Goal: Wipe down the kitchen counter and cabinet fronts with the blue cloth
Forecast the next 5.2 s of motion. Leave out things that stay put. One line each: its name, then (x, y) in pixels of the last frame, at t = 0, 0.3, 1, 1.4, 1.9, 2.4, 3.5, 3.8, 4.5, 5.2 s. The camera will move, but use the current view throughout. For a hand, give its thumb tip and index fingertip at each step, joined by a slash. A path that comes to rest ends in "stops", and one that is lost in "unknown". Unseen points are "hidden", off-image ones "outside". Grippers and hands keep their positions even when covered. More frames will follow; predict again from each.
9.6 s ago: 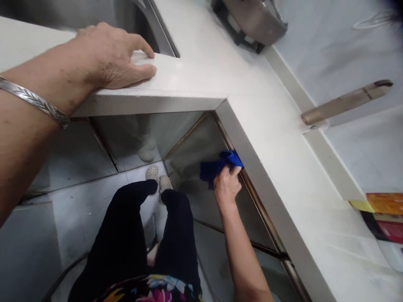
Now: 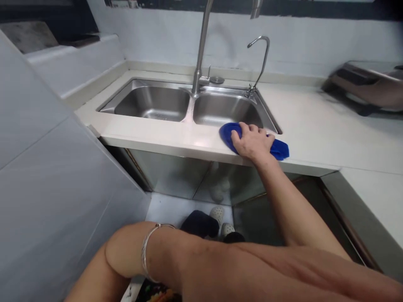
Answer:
blue cloth: (249, 141) (259, 144) (306, 154) (222, 137) (210, 133) (296, 152) (267, 142) (351, 162) outside (354, 140)
right hand: (234, 131)/(242, 125) (246, 134)/(252, 128) (292, 139)/(303, 139) (207, 126)/(217, 123) (197, 125)/(202, 119) (280, 138)/(286, 136) (258, 134)/(259, 128) (344, 149)/(343, 148) outside (343, 129)/(345, 127)

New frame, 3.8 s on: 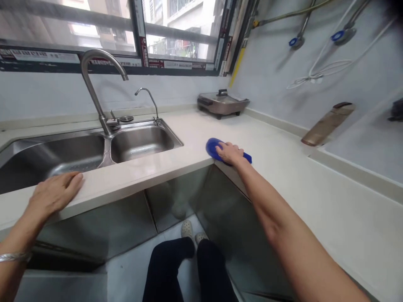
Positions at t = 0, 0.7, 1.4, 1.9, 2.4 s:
blue cloth: (222, 152) (294, 166) (221, 138) (195, 149) (191, 144)
right hand: (215, 147)/(217, 145) (284, 157)/(291, 155) (213, 134)/(215, 132) (188, 149)/(183, 144) (183, 144)/(179, 139)

